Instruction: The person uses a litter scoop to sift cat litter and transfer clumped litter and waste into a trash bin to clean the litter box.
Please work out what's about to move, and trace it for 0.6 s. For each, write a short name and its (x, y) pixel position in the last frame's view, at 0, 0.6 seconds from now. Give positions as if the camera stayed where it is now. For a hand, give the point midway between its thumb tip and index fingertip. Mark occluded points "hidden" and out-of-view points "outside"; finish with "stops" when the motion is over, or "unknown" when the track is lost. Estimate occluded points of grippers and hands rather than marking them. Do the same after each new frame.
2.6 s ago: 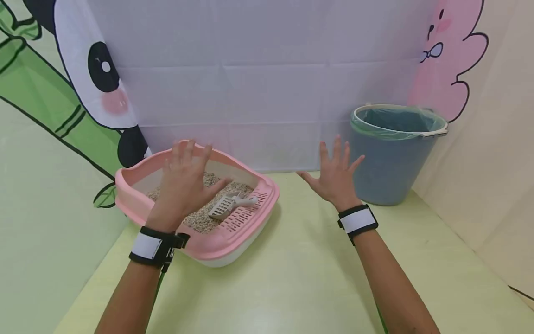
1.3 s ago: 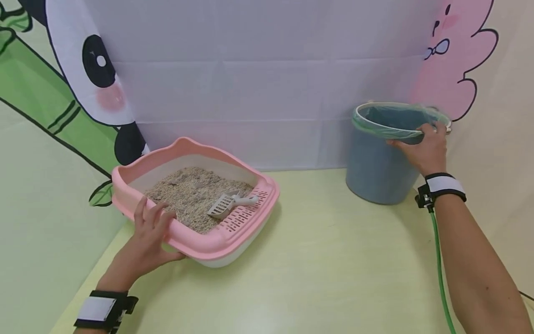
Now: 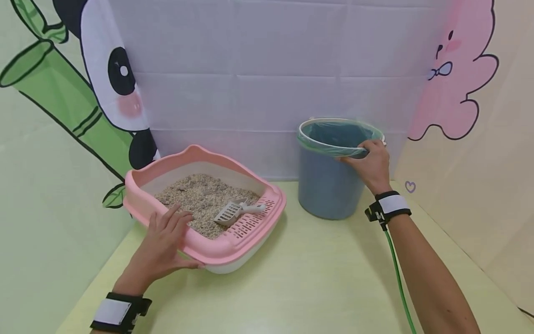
blue trash bin with green liner: (335, 169) (311, 168)
left hand: (188, 242) (203, 245)
right hand: (340, 157) (315, 149)

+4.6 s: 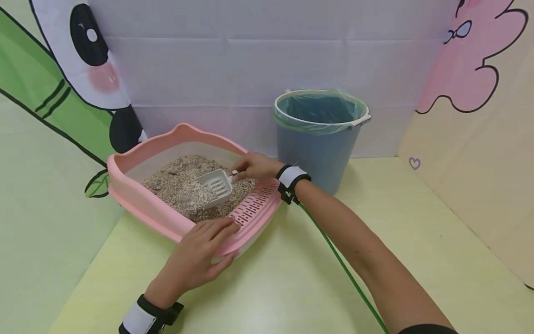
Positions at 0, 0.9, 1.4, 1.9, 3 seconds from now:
white slotted litter scoop: (214, 186) (198, 142) (196, 126) (224, 168) (208, 143)
right hand: (223, 179) (216, 150) (213, 139) (233, 159) (230, 141)

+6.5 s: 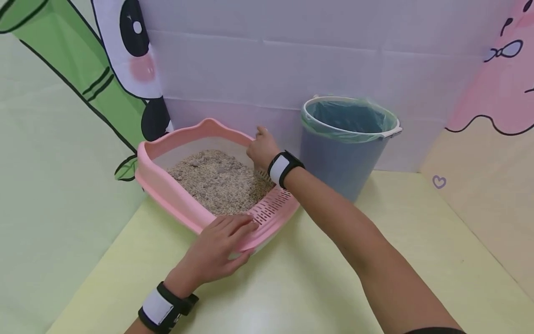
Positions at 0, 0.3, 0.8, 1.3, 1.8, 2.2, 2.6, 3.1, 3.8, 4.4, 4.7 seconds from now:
white slotted litter scoop: (261, 173) (265, 172) (253, 186) (228, 204) (236, 192) (248, 169) (230, 150) (227, 116) (243, 156) (254, 165) (243, 146)
right hand: (252, 159) (262, 157) (253, 177) (230, 196) (247, 182) (263, 166) (247, 154) (241, 132) (256, 152) (267, 159) (261, 144)

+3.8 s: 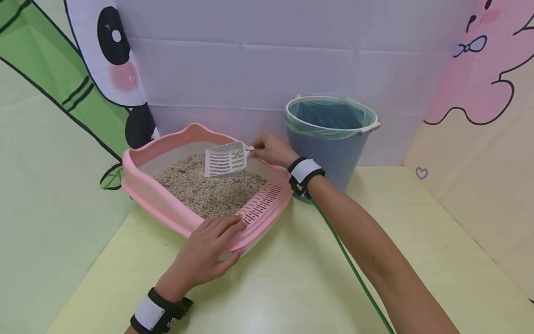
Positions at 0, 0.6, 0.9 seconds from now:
white slotted litter scoop: (229, 159) (240, 166) (227, 149)
right hand: (241, 154) (253, 160) (245, 146)

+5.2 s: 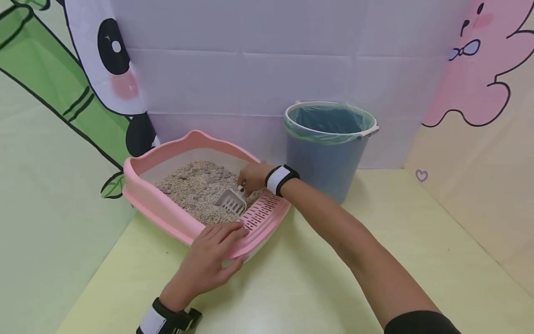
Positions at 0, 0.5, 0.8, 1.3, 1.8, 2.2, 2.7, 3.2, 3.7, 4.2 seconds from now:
white slotted litter scoop: (233, 200) (223, 210) (217, 200) (226, 169) (218, 149) (212, 134) (213, 124) (229, 167) (247, 172) (218, 161)
right hand: (235, 195) (231, 207) (235, 197) (243, 177) (233, 164) (224, 154) (224, 149) (246, 168) (261, 169) (243, 165)

